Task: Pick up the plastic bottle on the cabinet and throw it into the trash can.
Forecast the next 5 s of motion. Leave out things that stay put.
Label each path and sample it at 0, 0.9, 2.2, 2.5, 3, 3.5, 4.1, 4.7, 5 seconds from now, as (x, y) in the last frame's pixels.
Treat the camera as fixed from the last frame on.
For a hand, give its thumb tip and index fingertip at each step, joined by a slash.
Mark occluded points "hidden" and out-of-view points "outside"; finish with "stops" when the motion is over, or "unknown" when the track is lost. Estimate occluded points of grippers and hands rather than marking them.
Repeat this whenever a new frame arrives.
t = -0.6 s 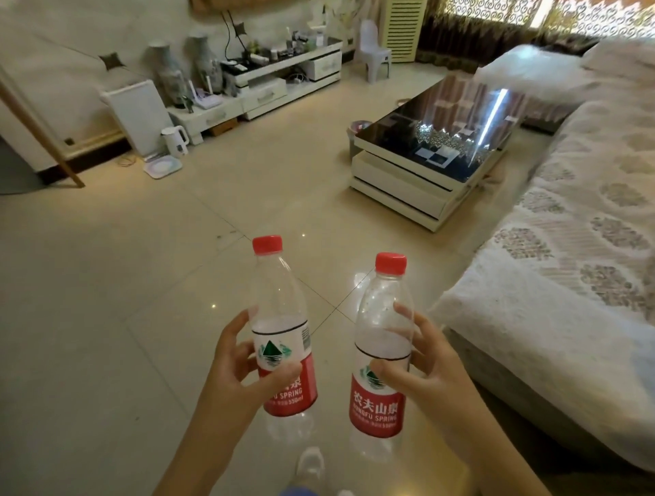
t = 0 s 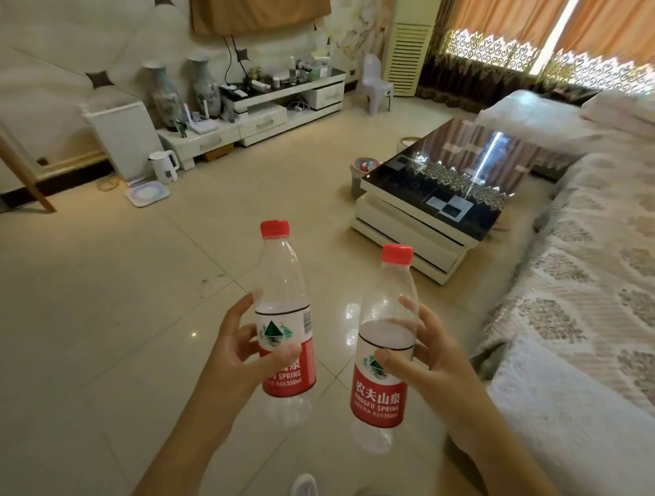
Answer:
clear water bottle with red cap and label: (283, 322) (263, 149) (246, 73) (251, 65) (267, 52) (309, 60) (353, 70) (378, 119) (377, 148)
clear water bottle with red cap and label: (385, 346) (315, 161) (276, 91) (278, 77) (292, 67) (326, 74) (360, 78) (374, 136) (369, 161)
left hand: (293, 359)/(260, 290) (275, 143)/(246, 133) (247, 62)/(236, 56) (253, 55)/(243, 50) (265, 42)/(261, 38) (305, 52)/(306, 43) (346, 61)/(354, 56) (372, 111)/(382, 110) (373, 139)/(380, 140)
right hand: (380, 362)/(394, 297) (310, 133)/(311, 126) (268, 65)/(275, 65) (270, 52)/(275, 52) (281, 41)/(291, 42) (316, 48)/(326, 50) (353, 53)/(365, 56) (373, 116)/(382, 120) (370, 142)/(377, 148)

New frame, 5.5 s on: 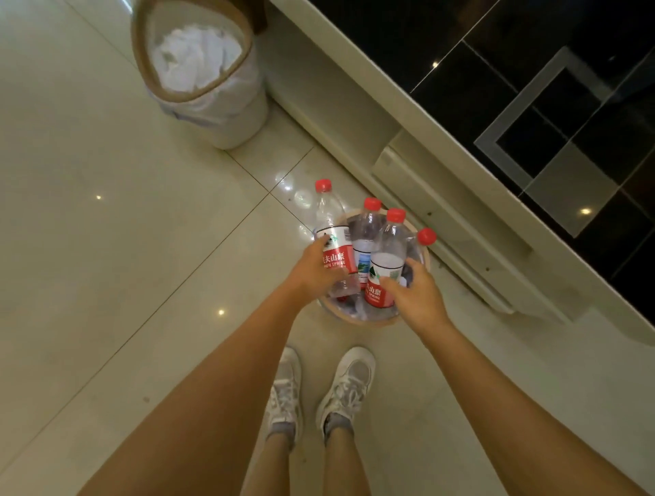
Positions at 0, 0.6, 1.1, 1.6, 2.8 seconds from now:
round gray trash can with pink rim: (372, 274) (372, 274) (372, 274) (372, 274) (330, 229)
white trash can with tan rim: (202, 70) (202, 70) (202, 70) (202, 70) (272, 134)
left hand: (347, 274)/(342, 244) (343, 286)/(333, 257) (274, 212)/(272, 170) (225, 146)/(238, 100) (267, 179)/(287, 160)
right hand: (381, 279)/(392, 260) (371, 304)/(375, 290) (287, 281)/(304, 247) (283, 242)/(311, 220) (270, 184)/(298, 151)

